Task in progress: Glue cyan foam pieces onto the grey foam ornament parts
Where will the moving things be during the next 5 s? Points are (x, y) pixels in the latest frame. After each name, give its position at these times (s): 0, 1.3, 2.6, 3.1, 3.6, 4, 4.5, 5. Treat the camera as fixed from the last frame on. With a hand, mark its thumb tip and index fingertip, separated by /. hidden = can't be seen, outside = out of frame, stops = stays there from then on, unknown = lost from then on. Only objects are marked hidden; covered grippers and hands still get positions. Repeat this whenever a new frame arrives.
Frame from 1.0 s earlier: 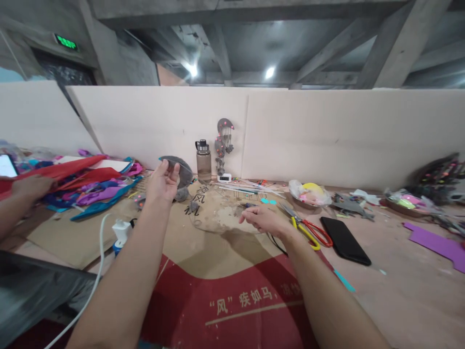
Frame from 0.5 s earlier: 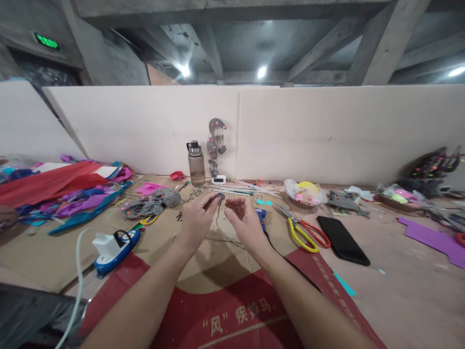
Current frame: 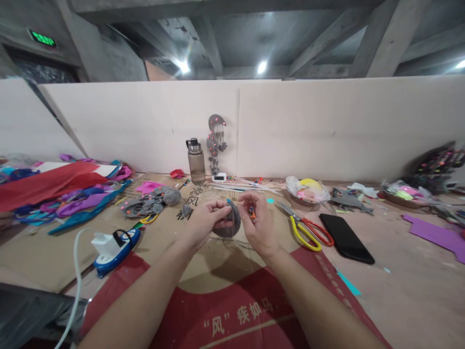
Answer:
left hand: (235, 208)/(232, 209) (236, 210)/(234, 213) (235, 210)/(233, 213) (234, 208)/(231, 210) (230, 205)/(223, 199) (232, 207)/(225, 203) stops
right hand: (241, 206)/(241, 199) (240, 210)/(239, 200) (237, 212)/(232, 204) (239, 210)/(238, 201) (235, 211)/(233, 205) stops

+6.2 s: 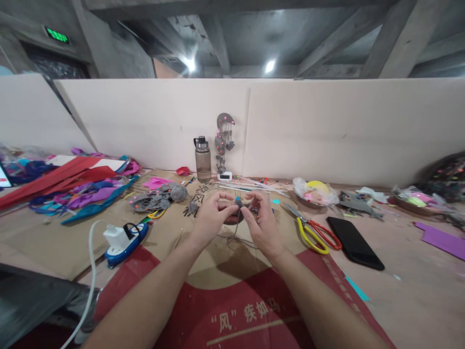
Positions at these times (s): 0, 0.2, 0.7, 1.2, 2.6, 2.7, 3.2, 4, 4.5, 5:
grey foam ornament with string: (235, 211) (236, 209) (236, 206) (209, 199) (240, 209) (238, 207) (227, 204) (222, 197) (197, 191) (191, 187)
blue hot glue gun: (254, 208) (254, 208) (254, 208) (254, 208) (254, 208) (254, 208) (254, 208) (261, 212) (265, 185) (256, 192)
left hand: (241, 205)/(233, 200) (241, 206)/(236, 202) (239, 205)/(233, 203) (230, 212)/(238, 210) (242, 212)/(240, 211) (240, 209)/(238, 205) (231, 198)/(228, 198) (225, 194)/(224, 194) (222, 204)/(229, 199) (217, 199)/(223, 194)
right hand: (245, 208)/(246, 197) (248, 203)/(246, 198) (242, 205)/(245, 202) (249, 202)/(246, 199) (251, 202)/(248, 208) (250, 204)/(246, 210) (242, 212)/(239, 219) (265, 221)/(269, 221) (264, 203)/(262, 188) (258, 205)/(256, 204)

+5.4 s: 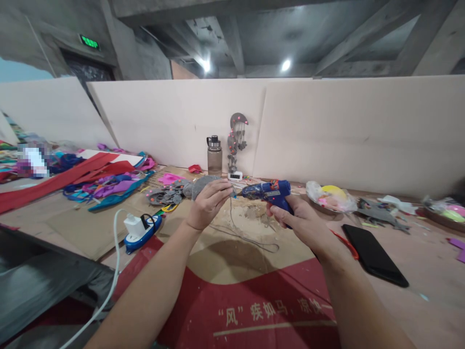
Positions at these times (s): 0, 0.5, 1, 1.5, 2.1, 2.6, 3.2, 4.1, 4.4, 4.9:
grey foam ornament with string: (204, 184) (203, 184) (233, 198) (233, 199) (233, 197) (203, 190) (231, 198) (245, 210) (246, 211) (244, 205)
blue hot glue gun: (270, 192) (271, 194) (274, 189) (271, 190) (271, 190) (272, 191) (270, 207) (291, 231) stops
left hand: (229, 197)/(236, 192) (228, 196)/(234, 192) (237, 194)/(237, 196) (240, 194)/(239, 197) (237, 194)/(237, 197) (229, 194)/(233, 189) (237, 192)/(237, 195) (250, 204)/(247, 206) (251, 204)/(249, 208) (249, 203)/(246, 205)
right hand: (270, 206)/(268, 205) (271, 209)/(272, 214) (271, 202)/(269, 200) (268, 203)/(265, 199) (269, 203)/(266, 199) (270, 204)/(268, 202) (270, 212)/(278, 218) (251, 206)/(252, 208) stops

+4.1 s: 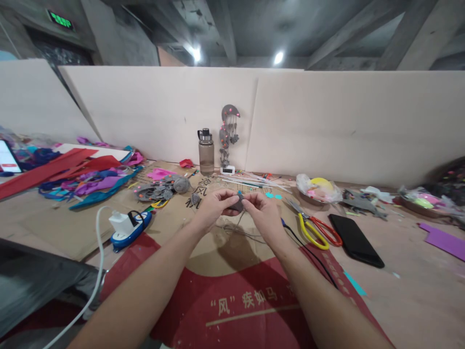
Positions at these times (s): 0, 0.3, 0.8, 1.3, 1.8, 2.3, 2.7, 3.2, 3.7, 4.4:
left hand: (241, 197)/(239, 200) (243, 197)/(241, 201) (240, 196)/(238, 198) (242, 203)/(242, 203) (245, 206)/(243, 205) (240, 208)/(247, 209) (235, 202)/(241, 198) (234, 200)/(242, 195) (241, 197)/(240, 195) (247, 200)/(243, 198)

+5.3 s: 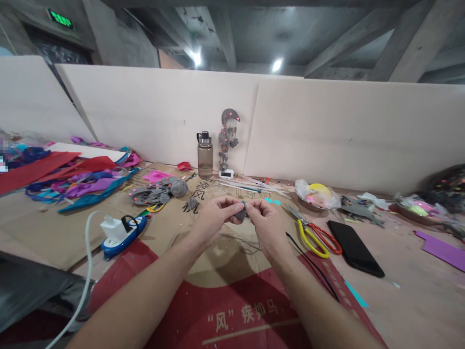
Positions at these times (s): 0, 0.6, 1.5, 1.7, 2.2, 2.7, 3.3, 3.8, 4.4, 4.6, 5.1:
grey foam ornament with string: (240, 211) (238, 210) (235, 212) (235, 210) (235, 211) (237, 213) (237, 207) (237, 209) (238, 209) (236, 209) (226, 200)
left hand: (245, 205)/(243, 208) (241, 207)/(237, 209) (241, 215)/(241, 215) (241, 210)/(243, 212) (242, 206)/(239, 209) (242, 205)/(239, 209) (238, 208)/(233, 199) (237, 209)/(234, 201) (239, 209)/(236, 202) (240, 206)/(238, 200) (231, 196)/(228, 196)
right hand: (245, 204)/(245, 209) (241, 206)/(244, 214) (242, 212)/(241, 216) (244, 210)/(238, 211) (247, 209)/(240, 206) (246, 211)/(239, 208) (244, 211)/(241, 203) (242, 215)/(238, 203) (241, 215)/(238, 206) (241, 215)/(237, 204) (241, 211)/(239, 204)

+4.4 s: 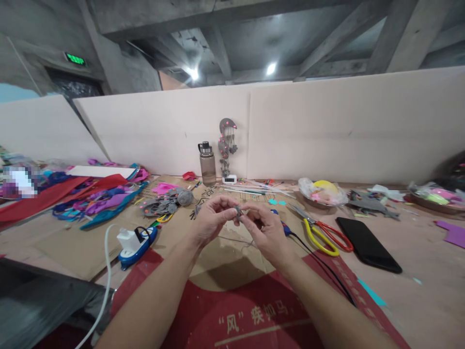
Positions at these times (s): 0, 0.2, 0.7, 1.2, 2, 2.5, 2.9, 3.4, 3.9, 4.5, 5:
grey foam ornament with string: (238, 212) (237, 212) (227, 205) (203, 195) (210, 198) (209, 198) (218, 209) (215, 201) stops
scissors with yellow and red handles: (318, 231) (318, 231) (318, 231) (318, 231) (307, 226) (284, 227) (253, 229) (248, 235) stops
left hand: (238, 212)/(236, 206) (239, 209)/(238, 204) (231, 200)/(228, 201) (206, 184)/(204, 187) (214, 191)/(212, 193) (214, 191)/(213, 193) (227, 203)/(223, 206) (225, 203)/(222, 200) stops
right hand: (242, 218)/(238, 209) (242, 217)/(238, 208) (242, 214)/(240, 208) (272, 202)/(270, 206) (313, 227)/(317, 226) unknown

